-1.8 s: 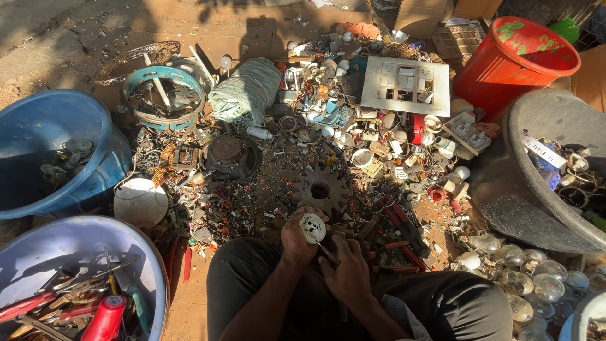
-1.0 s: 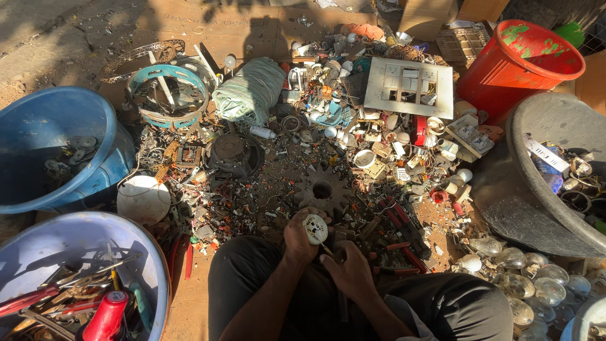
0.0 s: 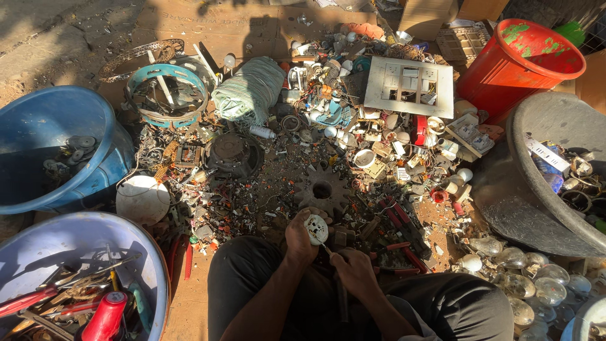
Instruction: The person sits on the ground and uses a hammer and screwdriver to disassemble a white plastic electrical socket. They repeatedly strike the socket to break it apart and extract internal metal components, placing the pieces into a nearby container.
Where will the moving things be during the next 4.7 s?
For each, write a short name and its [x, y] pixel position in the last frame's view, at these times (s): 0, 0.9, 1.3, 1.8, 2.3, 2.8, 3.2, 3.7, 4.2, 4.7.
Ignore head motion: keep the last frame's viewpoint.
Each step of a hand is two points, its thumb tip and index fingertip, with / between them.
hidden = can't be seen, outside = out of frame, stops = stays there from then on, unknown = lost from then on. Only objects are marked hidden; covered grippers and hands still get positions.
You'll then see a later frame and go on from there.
round white plastic socket: [315, 229] [314, 228] [314, 228] [313, 228] [314, 228] [324, 236] [324, 230] [329, 240] [324, 238] [323, 235]
screwdriver: [331, 254] [334, 252] [333, 253] [333, 253] [335, 252] [334, 254] [341, 245] [347, 238] [345, 252] [343, 253]
left hand: [307, 211]/[315, 210] [303, 211]/[313, 209] [303, 211]/[313, 209] [304, 210]/[313, 209] [304, 211]/[314, 209] [320, 219]/[327, 219] [314, 213]/[319, 212] [326, 216]/[342, 225] [321, 216]/[333, 217] [320, 212]/[333, 213]
right hand: [330, 258]/[333, 262] [330, 257]/[336, 249] [328, 257]/[334, 251] [330, 257]/[336, 251] [331, 260]/[340, 251] [327, 250]/[328, 243] [329, 250]/[335, 234] [336, 243]/[333, 244] [335, 246]/[334, 240] [339, 254]/[341, 243]

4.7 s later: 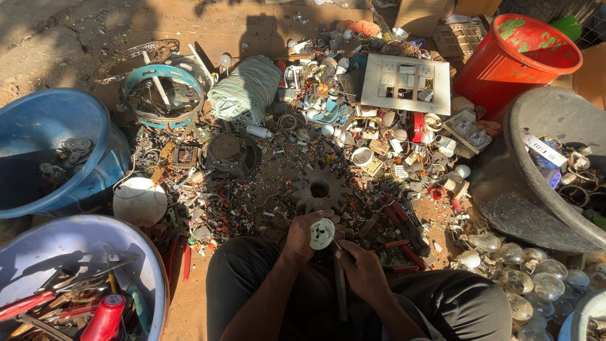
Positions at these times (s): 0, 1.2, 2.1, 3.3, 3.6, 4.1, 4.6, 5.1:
left hand: [319, 211]/[332, 212] [330, 225]/[340, 229] [329, 221]/[338, 221] stops
right hand: [338, 252]/[341, 241] [339, 256]/[340, 241] [335, 255]/[339, 262] [342, 249]/[353, 241] [352, 250]/[355, 241] [344, 252]/[355, 234] [343, 248]/[352, 240] [349, 249]/[353, 237]

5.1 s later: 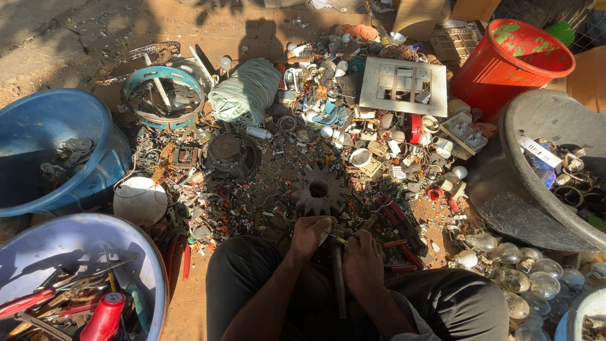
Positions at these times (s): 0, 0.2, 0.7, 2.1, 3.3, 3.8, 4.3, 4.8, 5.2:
round white plastic socket: [324, 234] [324, 234] [323, 235] [324, 237] [323, 238] [338, 237] [337, 238] [335, 245] [336, 244]
screwdriver: [343, 242] [341, 243] [343, 242] [342, 243] [347, 241] [361, 239] stops
left hand: [327, 219]/[334, 219] [328, 219]/[334, 219] [328, 219]/[334, 218] [329, 219]/[335, 220] [322, 215]/[331, 222] [332, 224]/[343, 228] [330, 225]/[340, 228] [335, 229]/[343, 232] [338, 228]/[347, 233]
right hand: [347, 248]/[351, 237] [342, 249]/[349, 238] [343, 249]/[352, 234] [340, 250]/[349, 245] [337, 242]/[345, 248] [348, 233]/[344, 233] [345, 235]/[347, 233] [345, 242]/[343, 237] [345, 241]/[345, 237]

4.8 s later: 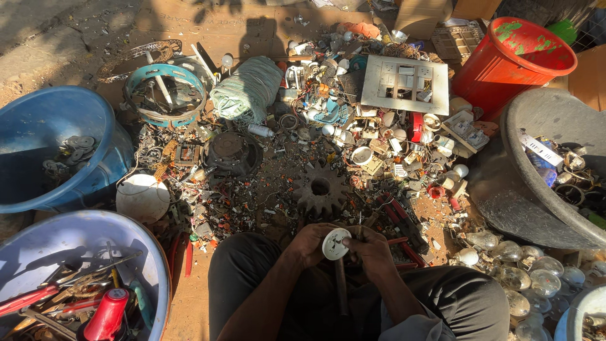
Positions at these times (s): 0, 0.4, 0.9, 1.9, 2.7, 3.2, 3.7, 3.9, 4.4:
round white plastic socket: [336, 243] [337, 243] [337, 245] [339, 240] [385, 213] [392, 213] [406, 207] [408, 208] [438, 209]
screwdriver: [360, 234] [361, 234] [359, 234] [361, 233] [404, 227] [413, 227] [428, 219] [431, 220] [458, 223]
metal hammer: [340, 273] [340, 273] [340, 273] [340, 273] [340, 273] [340, 273] [330, 256] [324, 243] [340, 250]
left hand: [336, 228]/[344, 231] [339, 226]/[348, 232] [337, 227]/[346, 231] [337, 223]/[346, 231] [318, 217]/[319, 216] [336, 234]/[326, 244] [343, 239]/[349, 248] [337, 242]/[344, 231] [337, 262]/[334, 251]
right hand: [346, 240]/[344, 235] [346, 240]/[346, 235] [344, 240]/[346, 238] [347, 237]/[347, 235] [395, 219]/[395, 215] [402, 218]/[403, 216] [417, 215]/[416, 212] [419, 214]/[416, 212] [448, 215]/[451, 215]

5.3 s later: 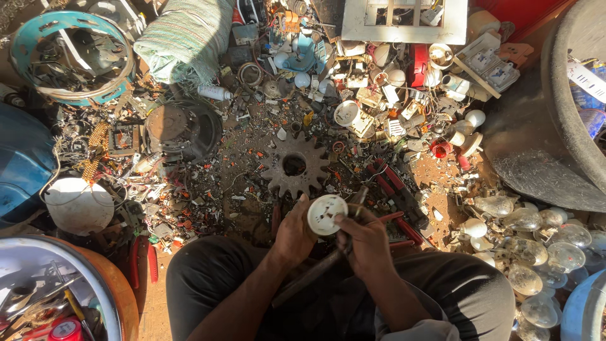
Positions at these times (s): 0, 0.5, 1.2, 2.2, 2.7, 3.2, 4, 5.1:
round white plastic socket: [328, 215] [277, 211] [274, 200] [281, 197] [293, 213] [297, 216] [302, 213] [308, 215]
screwdriver: [358, 208] [337, 205] [325, 192] [378, 215] [604, 278] [389, 235] [327, 233] [329, 233]
left hand: [301, 196]/[330, 201] [263, 196]/[277, 193] [262, 183]/[275, 180] [269, 181]/[283, 179] [278, 194]/[298, 191] [288, 200]/[308, 192] [294, 193]/[310, 192] [308, 198]/[298, 212]
right hand: [339, 218]/[339, 211] [328, 206]/[330, 202] [325, 195]/[323, 183] [367, 204]/[358, 186] [567, 264]/[570, 259] [386, 256]/[379, 236] [322, 235]/[318, 220] [323, 232]/[315, 224]

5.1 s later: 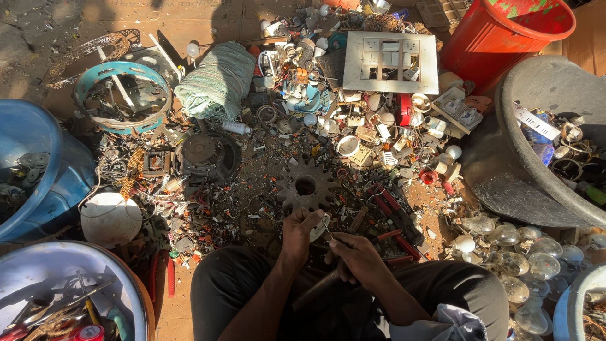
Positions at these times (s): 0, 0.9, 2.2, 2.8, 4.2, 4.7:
right hand: [334, 241]/[326, 236] [335, 243]/[327, 242] [336, 240]/[343, 231] [337, 246]/[345, 236] [338, 242]/[345, 232] [336, 245]/[346, 222]

